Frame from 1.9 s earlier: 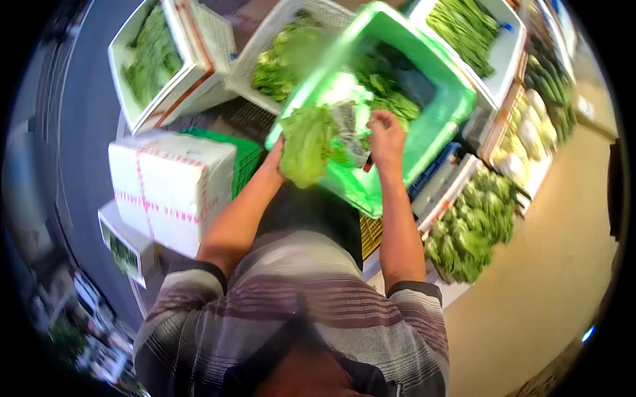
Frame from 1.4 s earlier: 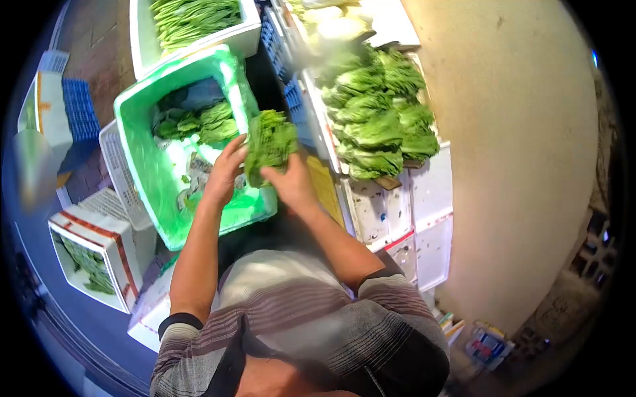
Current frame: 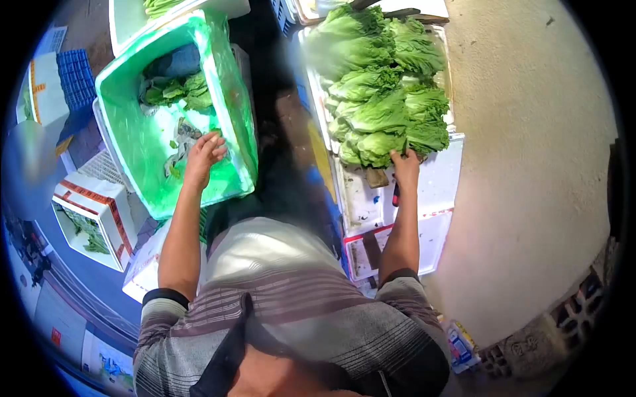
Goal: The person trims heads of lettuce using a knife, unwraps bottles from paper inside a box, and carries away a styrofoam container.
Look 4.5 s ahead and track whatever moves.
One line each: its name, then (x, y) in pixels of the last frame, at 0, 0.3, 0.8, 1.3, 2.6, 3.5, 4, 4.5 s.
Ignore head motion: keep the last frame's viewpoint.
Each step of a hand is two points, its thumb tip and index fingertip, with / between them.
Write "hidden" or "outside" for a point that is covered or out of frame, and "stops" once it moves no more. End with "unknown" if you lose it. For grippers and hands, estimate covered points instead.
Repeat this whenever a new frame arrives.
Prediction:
knife with red and black handle: (397, 189) (397, 186) (343, 194) (293, 191) (129, 232) (126, 239) stops
head of lettuce: (425, 136) (429, 135) (420, 124) (415, 125) stops
head of lettuce: (199, 97) (199, 97) (199, 97) (199, 100) (107, 222) (118, 232) stops
left hand: (215, 137)/(218, 133) (231, 146)/(232, 141) (196, 118)/(201, 120) (202, 95)/(207, 97) (109, 227)/(114, 210) (117, 237)/(120, 222) stops
right hand: (392, 151)/(401, 151) (394, 152)/(401, 147) (342, 156)/(346, 148) (281, 176)/(284, 172) (132, 231)/(118, 226) (125, 242)/(123, 231) (122, 243)/(119, 231) (124, 238)/(121, 227)

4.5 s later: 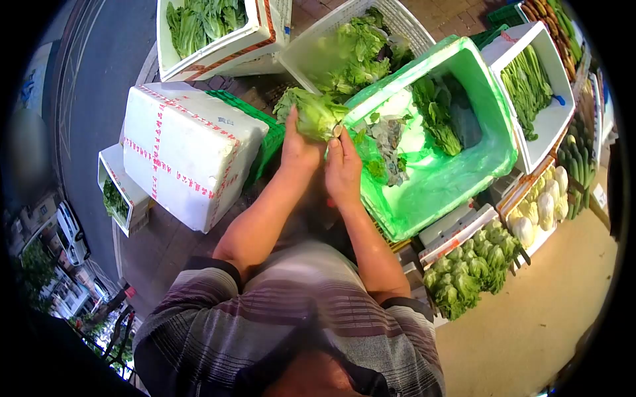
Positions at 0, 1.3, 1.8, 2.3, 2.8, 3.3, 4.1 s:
knife with red and black handle: (332, 141) (362, 166) (390, 196) (405, 205) (450, 285) (460, 301) (473, 273)
head of lettuce: (314, 114) (365, 103) (419, 141) (448, 171) (488, 286) (485, 297) (509, 295)
lettuce leaf: hidden hidden (394, 117) (360, 77) hidden hidden hidden
left hand: (291, 107)/(312, 101) (323, 84)/(328, 82) (387, 113)/(387, 113) (348, 74)/(353, 72) (339, 91)/(338, 96) (354, 112)/(349, 115) (384, 162)/(373, 151)
right hand: (335, 141)/(339, 124) (390, 122)/(366, 114) (426, 163)/(410, 154) (442, 184)/(433, 177) (473, 290)/(472, 283) (481, 296)/(476, 298) (497, 251)/(493, 243)

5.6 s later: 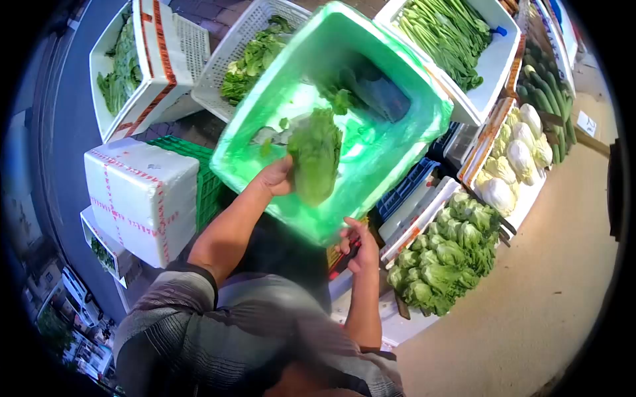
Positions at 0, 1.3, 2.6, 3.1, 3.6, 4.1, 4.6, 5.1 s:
knife with red and black handle: (348, 258) (193, 160) (193, 155) (202, 179) (213, 172) (319, 219) (453, 282) (473, 250)
head of lettuce: (315, 155) (207, 131) (174, 122) (212, 113) (248, 109) (373, 167) (486, 275) (496, 243)
lettuce leaf: hidden hidden hidden hidden (181, 113) (198, 62) hidden hidden
left hand: (302, 153)/(324, 152) (184, 133)/(202, 125) (147, 124)/(164, 117) (174, 148)/(171, 144) (183, 142)/(187, 144) (167, 99)/(174, 96) (230, 136)/(235, 137) (245, 156)/(244, 156)
right hand: (366, 223)/(347, 220) (192, 167)/(202, 136) (154, 131)/(176, 110) (209, 130)/(205, 129) (237, 124)/(225, 120) (368, 198)/(360, 186) (484, 286)/(479, 279) (496, 249)/(490, 250)

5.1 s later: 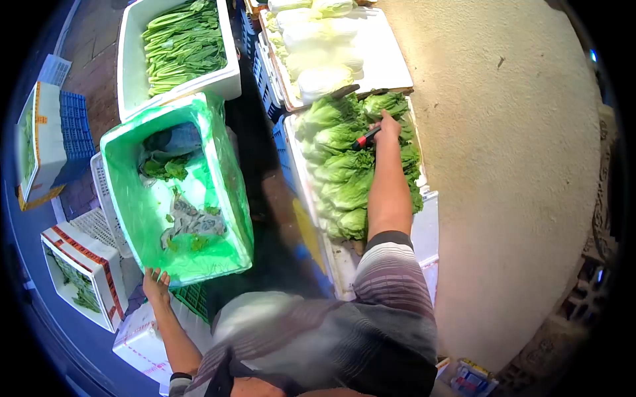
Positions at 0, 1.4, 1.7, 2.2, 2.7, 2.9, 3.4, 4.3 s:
knife with red and black handle: (367, 138) (186, 189) (188, 187) (191, 189) (195, 203) (196, 221) (134, 282) (128, 294)
head of lettuce: (385, 106) (330, 112) (330, 112) (330, 112) (330, 112) (330, 112) hidden hidden
head of lettuce: (164, 168) (164, 170) (163, 167) (161, 171) (170, 189) (154, 216) (102, 285) (108, 290)
left hand: (145, 268)/(151, 267) (146, 168)/(143, 171) (148, 169)/(145, 172) (150, 168)/(141, 175) (163, 197)/(153, 198) (151, 228)/(143, 227) (104, 302)/(105, 297) (103, 296)/(104, 284)
right hand: (385, 111)/(382, 118) (175, 167)/(179, 160) (173, 165)/(177, 162) (176, 167)/(178, 166) (180, 182)/(182, 180) (179, 199)/(180, 195) (109, 262)/(109, 251) (107, 282)/(111, 277)

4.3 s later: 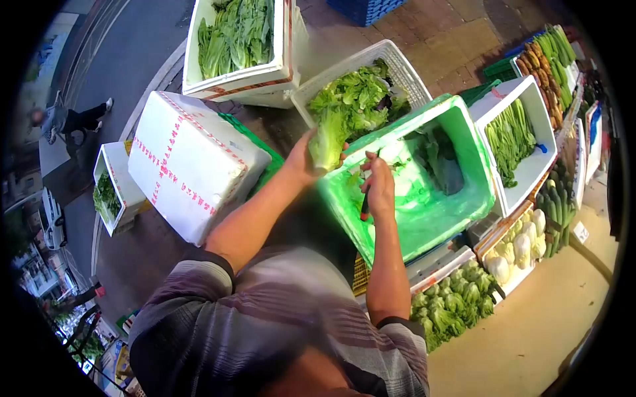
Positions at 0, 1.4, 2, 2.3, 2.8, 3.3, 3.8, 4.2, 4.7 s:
knife with red and black handle: (368, 197) (349, 187) (334, 209) (342, 181) (341, 189) (340, 198) hidden hidden hidden
head of lettuce: (329, 137) (324, 142) (325, 149) (320, 142) (321, 137) (326, 133) (294, 133) (288, 140) (310, 129)
left hand: (316, 126)/(337, 130) (319, 136)/(322, 136) (304, 138)/(337, 140) (318, 144)/(326, 142) (304, 140)/(329, 140) (295, 126)/(326, 125) (266, 123)/(298, 120) (264, 127)/(296, 126) (281, 115)/(319, 121)
right hand: (375, 162)/(367, 156) (337, 168)/(350, 155) (349, 167)/(338, 169) (334, 179)/(340, 177) (337, 180)/(341, 181) (350, 175)/(350, 172) (368, 158)/(355, 164) (349, 224)/(345, 226) (372, 216)/(365, 216)

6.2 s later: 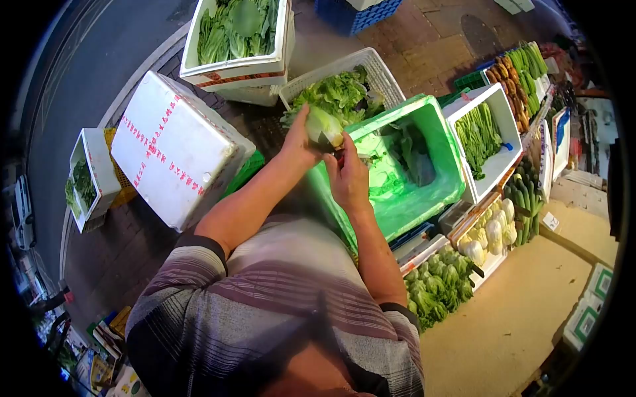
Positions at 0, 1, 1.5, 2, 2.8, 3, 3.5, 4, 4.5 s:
knife with red and black handle: (338, 152) (331, 150) hidden hidden (377, 173) (372, 180) (362, 206) (361, 205) (367, 194)
head of lettuce: (320, 126) (302, 135) (280, 135) (351, 142) (352, 146) (349, 149) (358, 155) (359, 157) (324, 127)
left hand: (307, 104)/(325, 114) (287, 114)/(306, 120) (273, 120)/(287, 126) (349, 127)/(347, 119) (349, 135)/(355, 136) (347, 140)/(351, 138) (347, 138)/(356, 142) (347, 139)/(359, 145) (313, 122)/(325, 122)
right hand: (329, 157)/(346, 135) (331, 154)/(333, 141) (346, 111)/(345, 118) (356, 158)/(356, 146) (367, 170)/(366, 168) (363, 171)/(364, 174) (372, 175)/(370, 177) (376, 174)/(373, 177) (390, 162)/(386, 162)

